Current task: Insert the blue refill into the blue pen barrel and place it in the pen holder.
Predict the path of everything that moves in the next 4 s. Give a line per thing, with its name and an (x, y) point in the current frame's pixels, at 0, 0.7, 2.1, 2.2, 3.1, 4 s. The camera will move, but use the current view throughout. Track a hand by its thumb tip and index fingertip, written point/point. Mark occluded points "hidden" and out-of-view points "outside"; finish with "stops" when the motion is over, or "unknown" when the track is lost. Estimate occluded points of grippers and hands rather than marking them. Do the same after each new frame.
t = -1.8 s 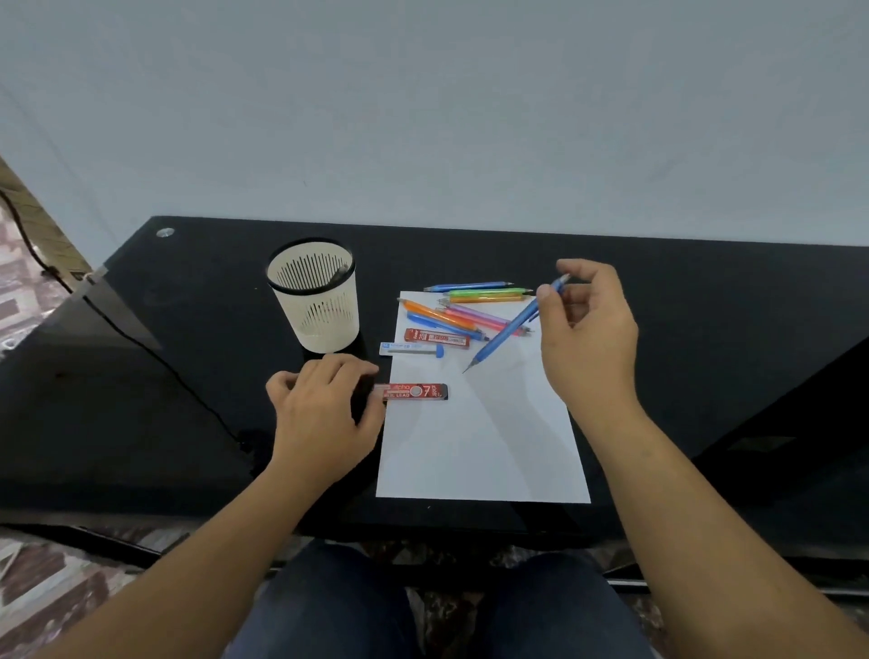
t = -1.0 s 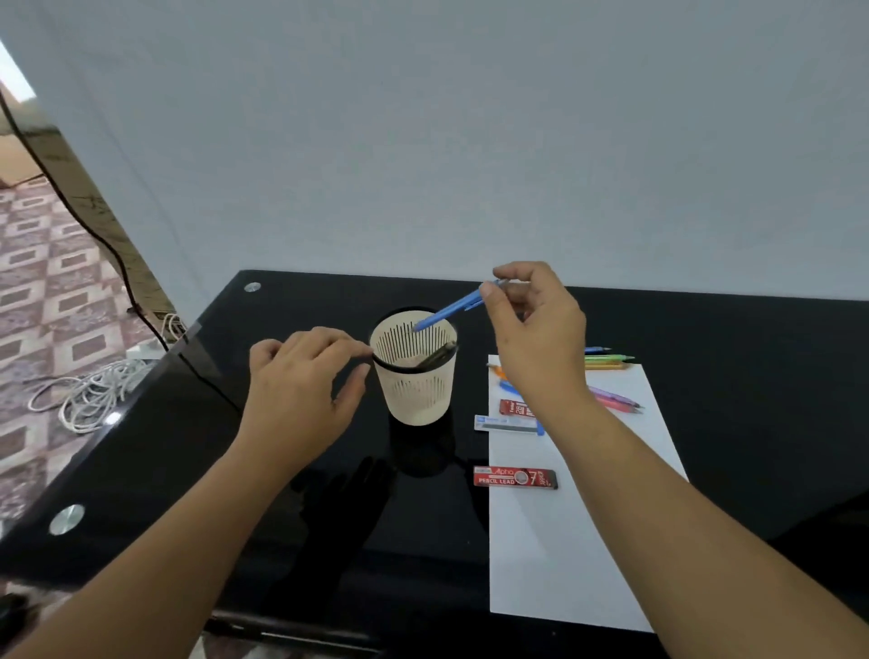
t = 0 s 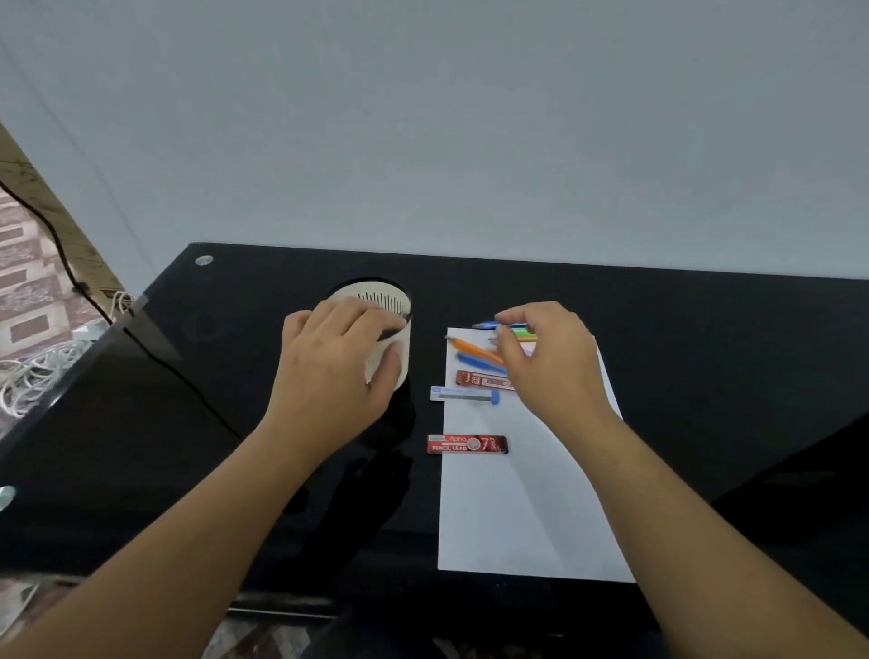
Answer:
blue mechanical pencil: (494, 367) (494, 367) (522, 482) (524, 488) (524, 491) (525, 495)
left hand: (390, 343)/(392, 324) (492, 371)/(490, 347) (480, 487)/(478, 467) (480, 495)/(478, 476) (485, 488)/(481, 465) (456, 457)/(451, 434)
right hand: (499, 324)/(499, 315) (545, 375)/(546, 362) (592, 483)/(583, 483) (585, 490)/(575, 476) (581, 482)/(567, 468) (546, 473)/(538, 449)

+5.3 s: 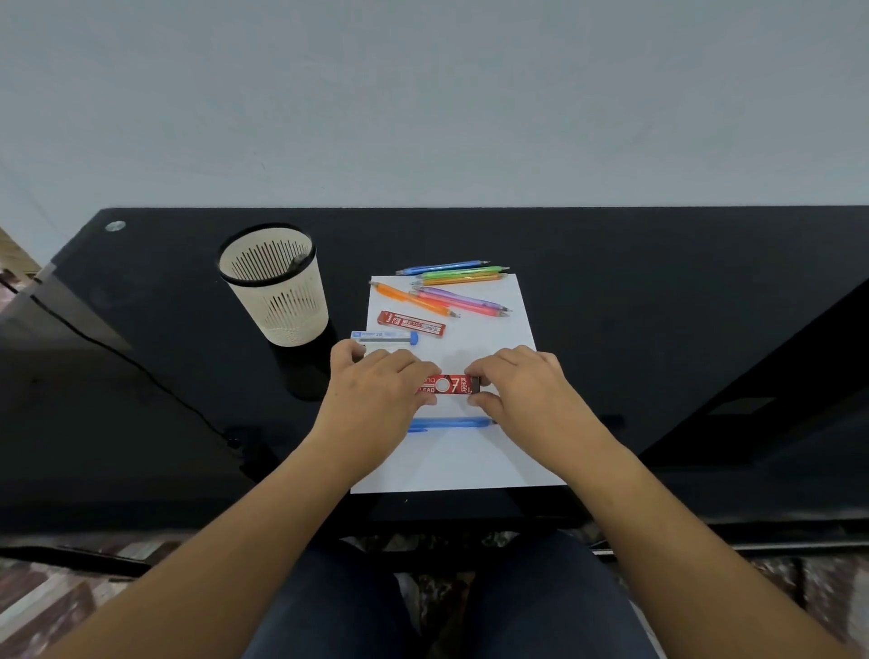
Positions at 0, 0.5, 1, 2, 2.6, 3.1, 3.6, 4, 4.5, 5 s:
red 0.7 pencil lead case: (441, 385) (437, 378) (426, 366) (424, 370) (420, 363) (417, 366) (388, 358) (380, 359) (410, 368) (420, 367)
left hand: (436, 381)/(440, 350) (433, 380)/(437, 347) (389, 393)/(432, 322) (384, 396)/(426, 327) (391, 387)/(414, 320) (391, 392)/(408, 350) (364, 377)/(377, 344) (361, 368)/(371, 336) (401, 372)/(406, 338) (416, 371)/(413, 338)
right hand: (462, 385)/(458, 367) (478, 376)/(464, 365) (467, 372)/(462, 359) (462, 377)/(458, 367) (466, 383)/(468, 353) (450, 384)/(458, 383) (470, 378)/(472, 381) (482, 380)/(477, 381) (446, 379)/(457, 340) (449, 360)/(457, 356)

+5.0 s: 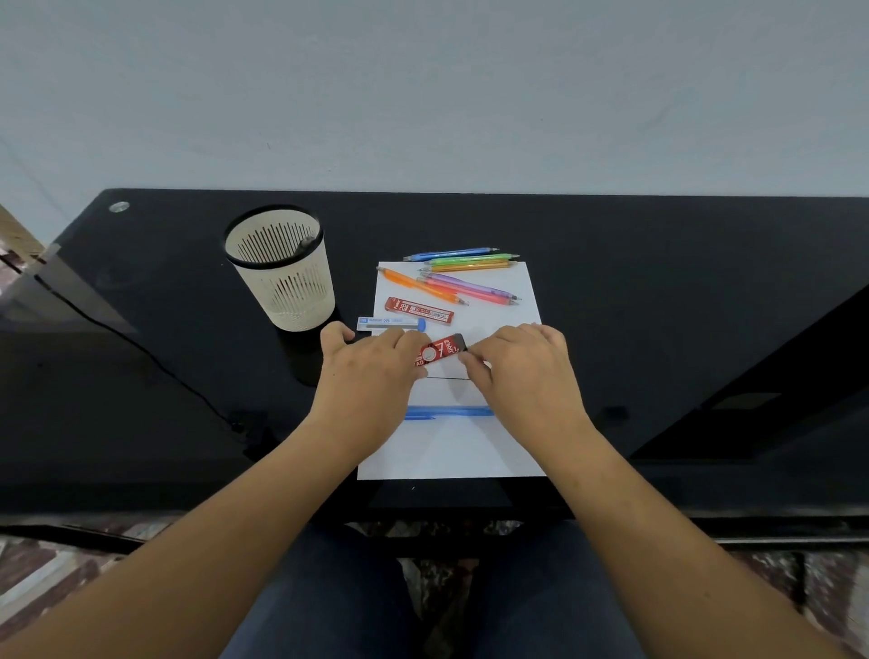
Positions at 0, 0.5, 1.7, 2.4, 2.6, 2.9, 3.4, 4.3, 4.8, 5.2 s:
blue mechanical pencil: (445, 410) (445, 410) (452, 369) (421, 368) (426, 383) (426, 381) (394, 372) (391, 362) (391, 362) (401, 370)
red 0.7 pencil lead case: (430, 353) (396, 352) hidden (387, 356) stops
left hand: (424, 358)/(422, 325) (374, 358)/(394, 320) (436, 340)/(425, 356) (437, 363)/(441, 343) (445, 379)/(454, 357) (431, 377)/(439, 353) (382, 380)/(386, 360) (379, 368)/(383, 351) (378, 369)/(383, 355) (389, 369)/(395, 357)
right hand: (458, 347)/(466, 344) (466, 394)/(467, 383) (471, 390)/(478, 380) (490, 377)/(485, 350) (470, 383)/(466, 354) (470, 373)/(469, 363) (477, 374)/(479, 368) (477, 371)/(482, 367) (467, 370)/(476, 368) (449, 362)/(448, 358)

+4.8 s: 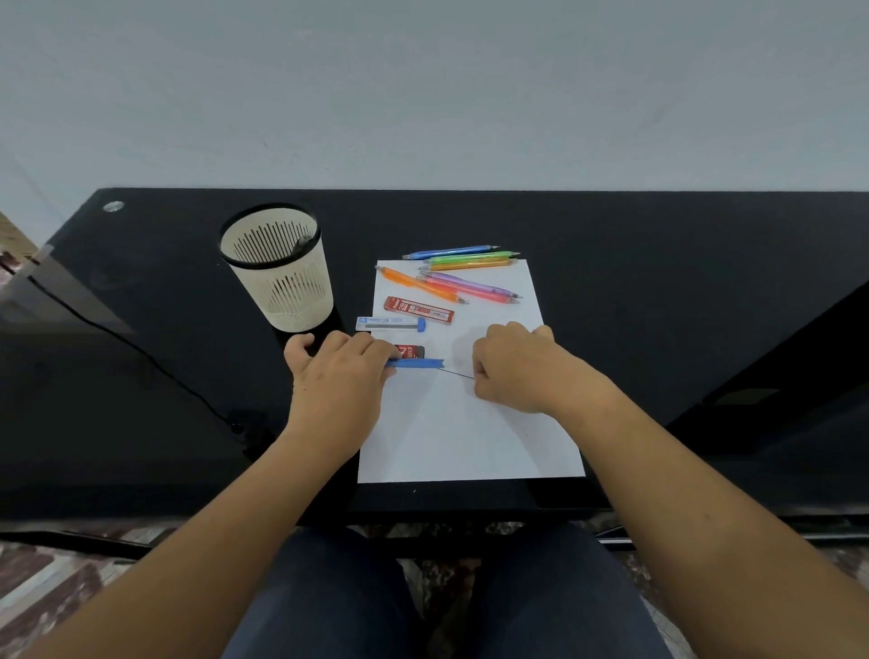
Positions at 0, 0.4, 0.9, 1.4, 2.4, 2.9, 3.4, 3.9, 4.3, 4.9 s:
blue mechanical pencil: (391, 363) (401, 370) (388, 372) (400, 386) (395, 374) (394, 367) (422, 380) (410, 373) (412, 371) (416, 368)
thin pencil lead refill: (464, 375) (463, 371) (468, 379) (470, 378) (466, 380) (464, 381) (457, 391) (454, 389) (444, 384) (447, 381)
left hand: (378, 370)/(383, 356) (389, 370)/(395, 357) (376, 373)/(383, 360) (397, 377)/(405, 361) (393, 368)/(400, 351) (393, 364)/(396, 347) (427, 381)/(429, 371) (424, 368)/(419, 374) (427, 364)/(422, 364) (425, 362)/(422, 357)
right hand: (468, 370)/(477, 368) (449, 362)/(449, 358) (479, 374)/(479, 376) (491, 398)/(489, 391) (476, 370)/(476, 368) (469, 374)/(482, 371) (467, 387)/(477, 381) (457, 389)/(469, 364) (442, 377)/(445, 369) (447, 374)/(450, 376)

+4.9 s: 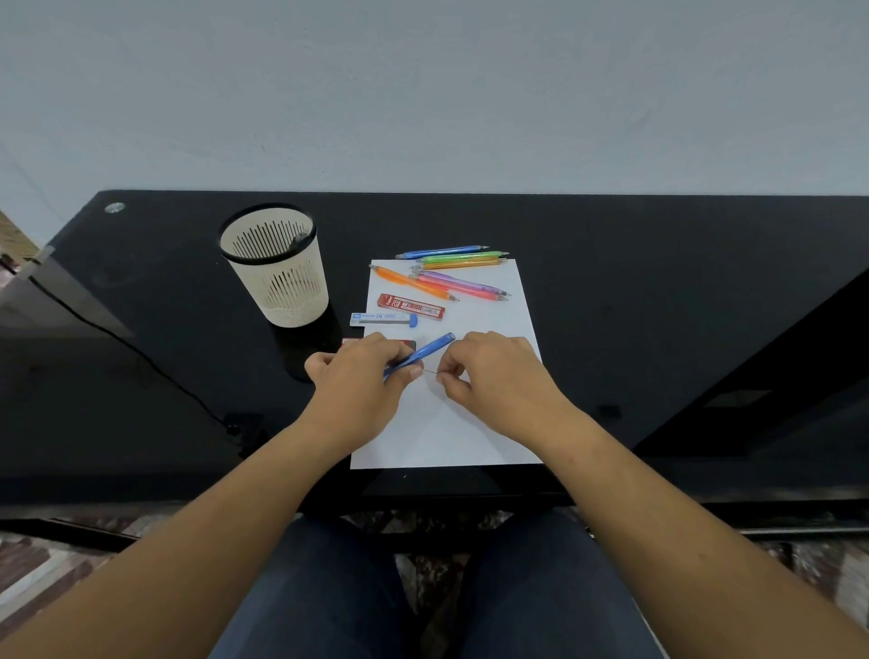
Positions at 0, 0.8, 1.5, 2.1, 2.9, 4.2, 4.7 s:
blue mechanical pencil: (407, 360) (373, 348) (373, 351) (376, 353) (379, 352) (391, 356) (397, 365)
thin pencil lead refill: (436, 372) (448, 336) (431, 344) (434, 348) (449, 318) hidden hidden
left hand: (416, 354)/(413, 350) (382, 353)/(377, 340) (384, 354)/(378, 339) (385, 354)/(381, 344) (383, 352)/(375, 339) (396, 352)/(388, 331) (392, 375)/(395, 354)
right hand: (436, 366)/(440, 368) (455, 332)/(456, 329) (437, 345)/(442, 341) (441, 346)/(445, 344) (465, 336)/(473, 292) (494, 359)/(476, 325) (479, 378)/(469, 385)

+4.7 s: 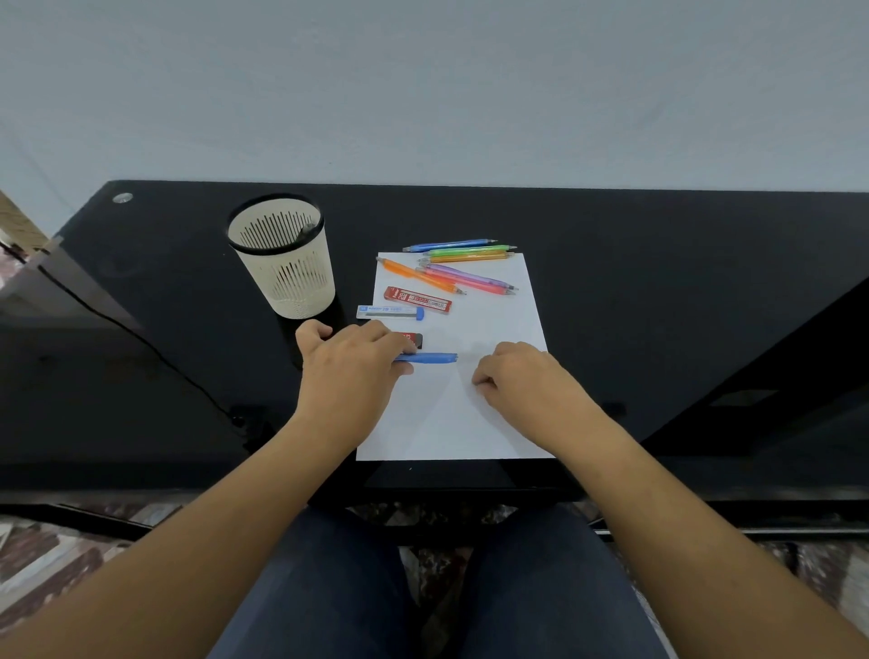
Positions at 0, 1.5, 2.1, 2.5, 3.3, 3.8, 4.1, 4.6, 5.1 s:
small clear pencil cap: (479, 387) (460, 353) (459, 353) (460, 355) (460, 361) (461, 362) (461, 361) (461, 367) (459, 371)
right hand: (485, 371)/(475, 378) (463, 349)/(461, 341) (462, 350)/(462, 342) (462, 354)/(462, 344) (465, 357)/(477, 355) (469, 358)/(477, 361) (470, 359)/(479, 360) (469, 362)/(485, 369) (468, 373)/(478, 378)

